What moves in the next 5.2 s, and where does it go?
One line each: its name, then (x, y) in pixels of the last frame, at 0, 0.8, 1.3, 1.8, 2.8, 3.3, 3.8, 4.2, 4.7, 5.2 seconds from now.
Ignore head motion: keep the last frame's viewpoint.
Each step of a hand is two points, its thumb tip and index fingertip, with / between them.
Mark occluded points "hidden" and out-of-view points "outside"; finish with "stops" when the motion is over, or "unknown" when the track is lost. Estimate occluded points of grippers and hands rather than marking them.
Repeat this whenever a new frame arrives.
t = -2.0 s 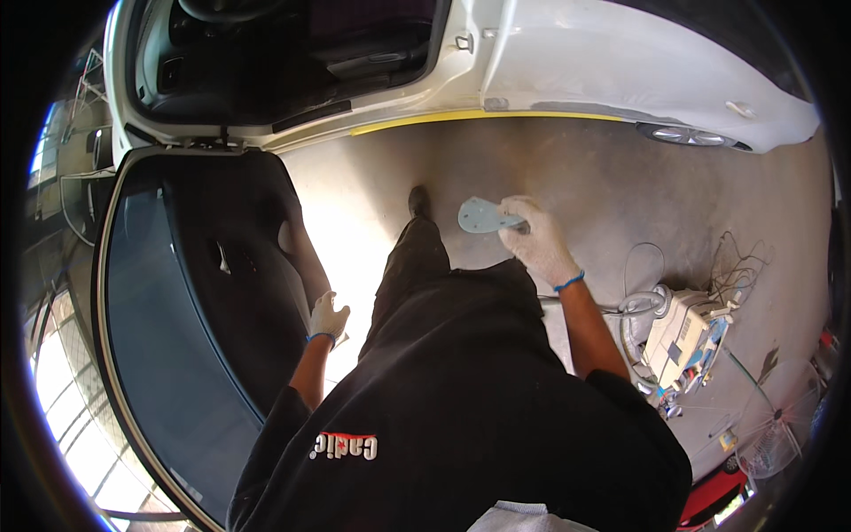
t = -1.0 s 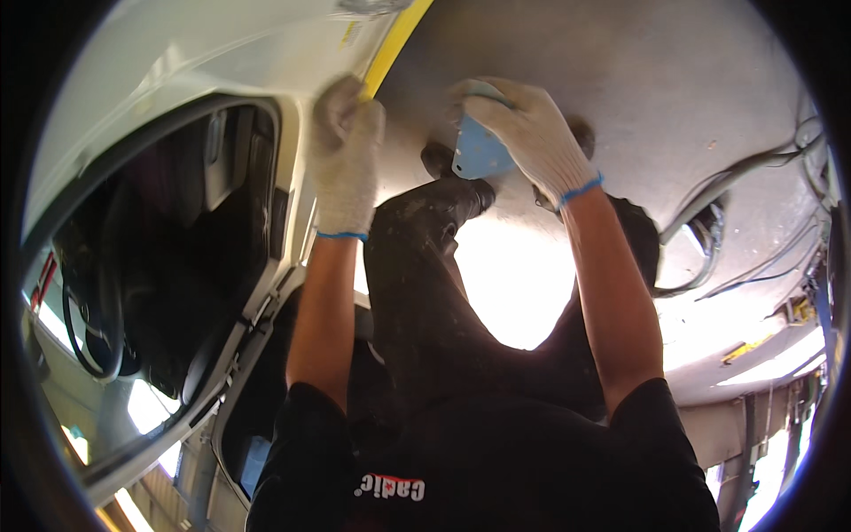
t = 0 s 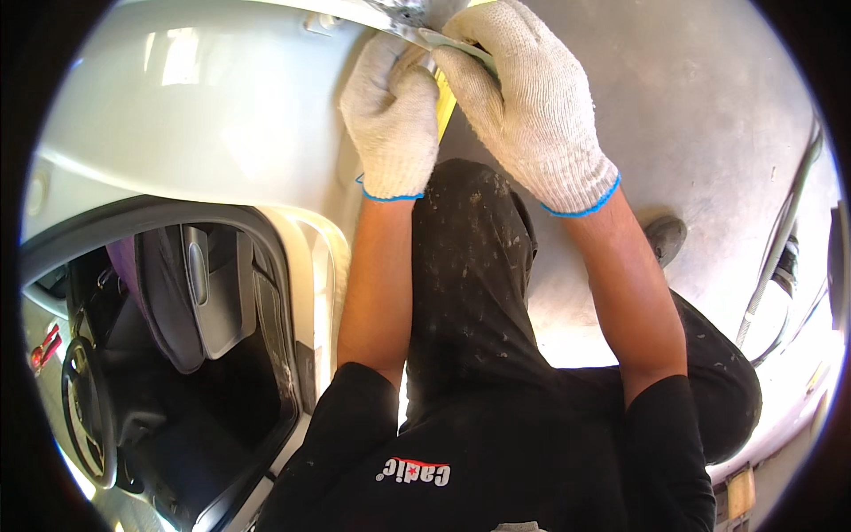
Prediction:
light blue sanding disc: (460, 49) (470, 48) (477, 48) (473, 42) (467, 30) outside (470, 26) (474, 26) (459, 9) outside
left hand: (415, 66)/(418, 30) (422, 51)/(436, 27) (436, 62)/(433, 29) (537, 93)/(435, 44) (549, 84)/(435, 36) (560, 67)/(479, 25) (551, 86)/(466, 35) (543, 98)/(439, 30) (534, 80)/(414, 8) (487, 55)/outside
right hand: (443, 70)/(455, 54) (430, 31)/(446, 31) (446, 40)/(461, 42) (439, 48)/(453, 39) (435, 41)/(448, 32) (462, 25)/(465, 18) (460, 40)/(470, 39) (448, 35)/(455, 36) (413, 9)/(443, 9) outside

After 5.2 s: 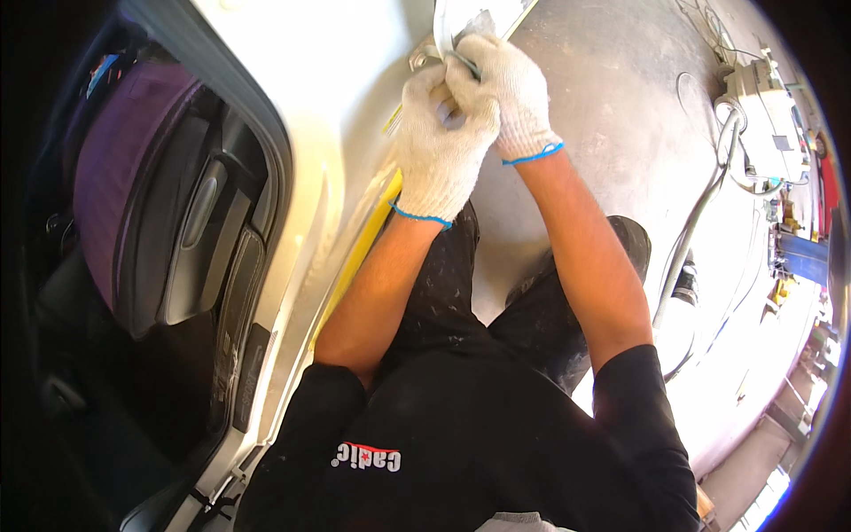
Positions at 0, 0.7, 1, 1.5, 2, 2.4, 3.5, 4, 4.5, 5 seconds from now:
light blue sanding disc: (465, 63) (463, 39) (467, 43) (460, 36) (474, 42) (477, 44) (489, 92) (458, 92) (446, 76) (439, 59)
left hand: (497, 98)/(459, 67) (496, 79)/(447, 51) (494, 82)/(452, 56) (483, 65)/(453, 47) (502, 62)/(469, 50) (490, 79)/(456, 46) (509, 128)/(485, 99) (470, 105)/(462, 92) (459, 80)/(448, 78) (450, 81)/(443, 78)
right hand: (450, 57)/(462, 63) (447, 46)/(463, 55) (448, 48)/(465, 61) (445, 49)/(459, 54) (466, 56)/(470, 57) (451, 45)/(459, 54) (475, 91)/(484, 92) (462, 125)/(463, 86) (447, 109)/(456, 66) (446, 106)/(451, 69)

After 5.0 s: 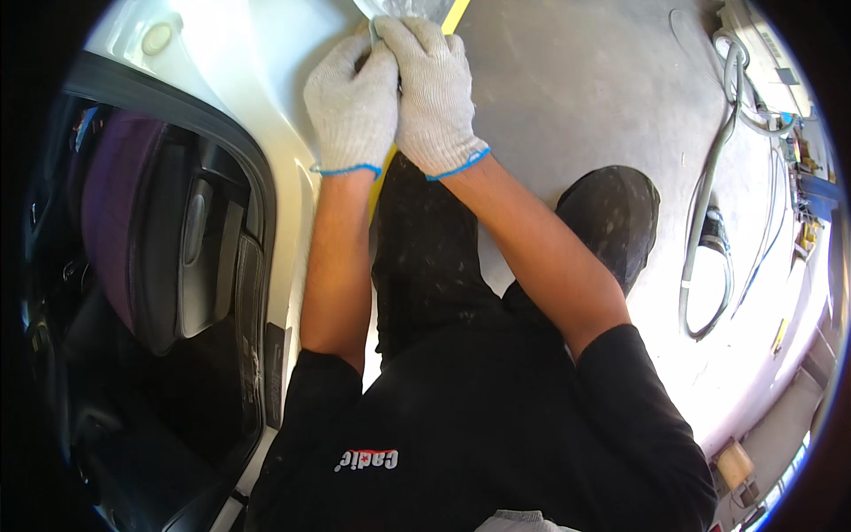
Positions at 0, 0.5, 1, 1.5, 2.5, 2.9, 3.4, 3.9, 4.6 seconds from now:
light blue sanding disc: (374, 32) (394, 51) (394, 52) (365, 41) (416, 42) (407, 32) stops
left hand: (390, 50)/(389, 49) (405, 59)/(399, 64) (395, 53)/(397, 56) (385, 47)/(391, 53) (411, 48)/(418, 56) (396, 36)/(406, 55) (408, 35)/(409, 49) (399, 36)/(397, 46) (394, 35)/(397, 54)
right hand: (395, 76)/(388, 38) (407, 81)/(397, 44) (404, 80)/(396, 43) (391, 78)/(383, 34) (394, 40)/(406, 36) (384, 36)/(395, 28) stops

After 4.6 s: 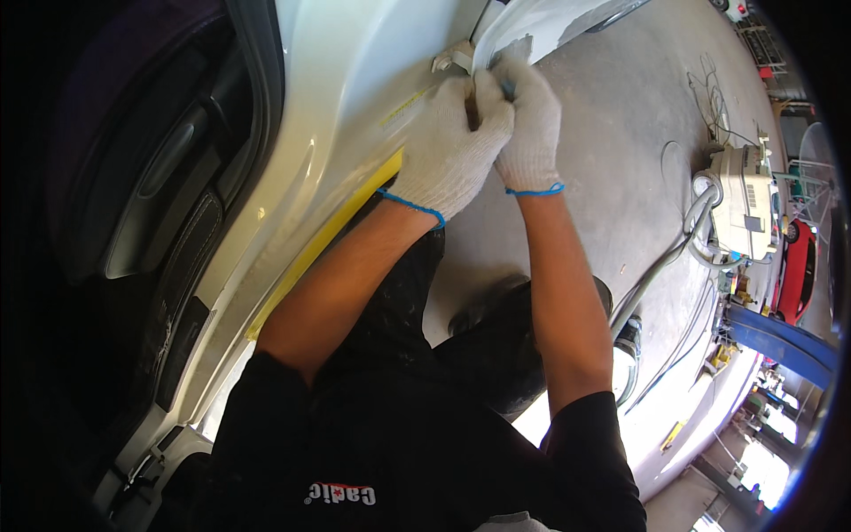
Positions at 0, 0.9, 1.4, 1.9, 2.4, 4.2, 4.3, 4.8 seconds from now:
light blue sanding disc: (507, 88) (498, 113) (512, 59) hidden hidden (513, 66) (506, 80) (508, 77)
left hand: (507, 91)/(485, 104) (515, 119)/(491, 127) (519, 83)/(495, 76) (501, 115)/(487, 116) (506, 102)/(487, 101) (544, 135)/(487, 66) (531, 141)/(483, 81) (541, 143)/(484, 76)
right hand: (484, 74)/(492, 74) (488, 106)/(496, 110) (499, 62)/(510, 54) (483, 104)/(488, 99) (486, 85)/(489, 77) (492, 63)/(495, 60) stops

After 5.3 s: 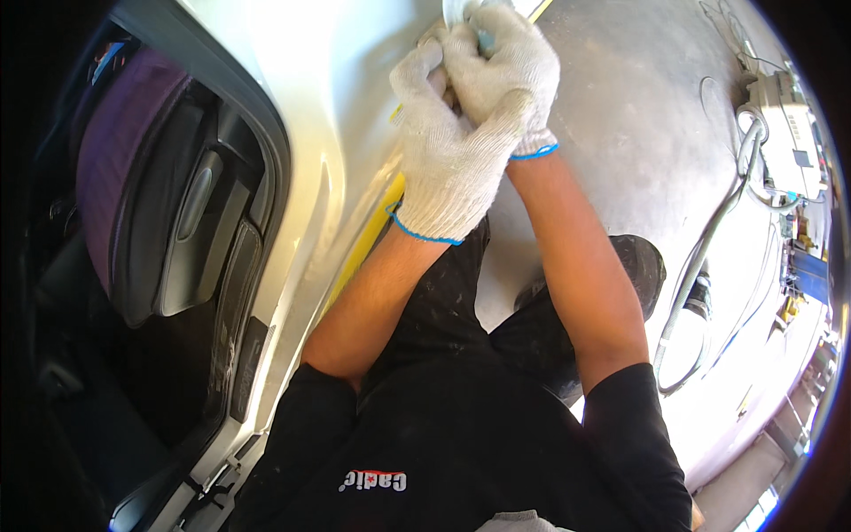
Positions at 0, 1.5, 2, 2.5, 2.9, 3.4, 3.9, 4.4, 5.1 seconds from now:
light blue sanding disc: (484, 40) (456, 29) (463, 62) (425, 39) (457, 70) (456, 69) (463, 75) (469, 81) (448, 64)
left hand: (526, 100)/(450, 48) (496, 79)/(465, 47) (496, 87)/(476, 67) (481, 98)/(467, 69) (491, 113)/(469, 81) (489, 117)/(467, 89) (484, 104)/(470, 84) (489, 111)/(460, 83) (491, 110)/(460, 76)
right hand: (456, 34)/(463, 32) (454, 71)/(458, 44) (456, 93)/(463, 65) (448, 88)/(447, 61) (456, 100)/(471, 78) (445, 104)/(464, 81) (450, 99)/(463, 76) (462, 103)/(463, 81) (443, 101)/(451, 80)

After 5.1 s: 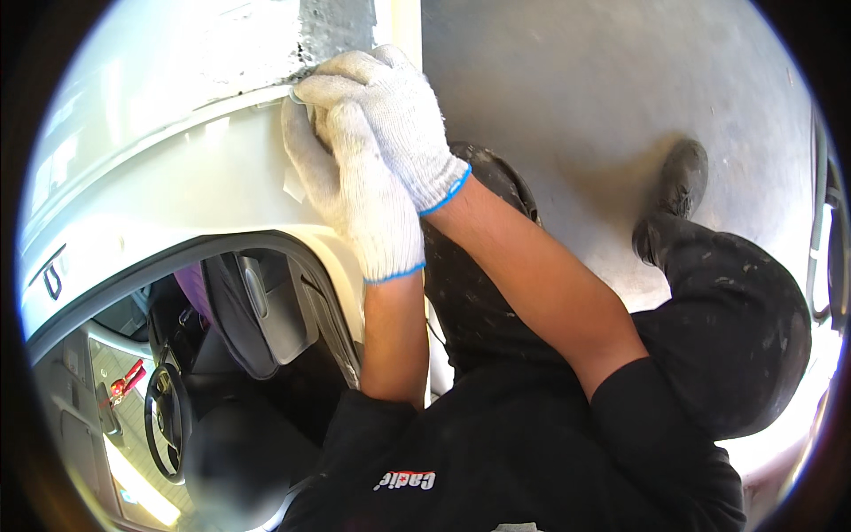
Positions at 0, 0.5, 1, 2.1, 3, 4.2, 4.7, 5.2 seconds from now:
light blue sanding disc: (296, 96) (398, 93) (245, 117) hidden (300, 108) (329, 131) (312, 146) (320, 152)
left hand: (355, 107)/(321, 89) (272, 136)/(285, 106) (261, 145)/(263, 114) (290, 124)/(296, 98) (272, 232)/(262, 213) (343, 290)/(341, 290) stops
right hand: (330, 126)/(314, 104) (283, 134)/(268, 114) (268, 133)/(252, 114) (312, 101)/(299, 86) (241, 103)/(253, 81) (270, 82)/(272, 68) (246, 95)/(255, 88) (247, 101)/(264, 88)

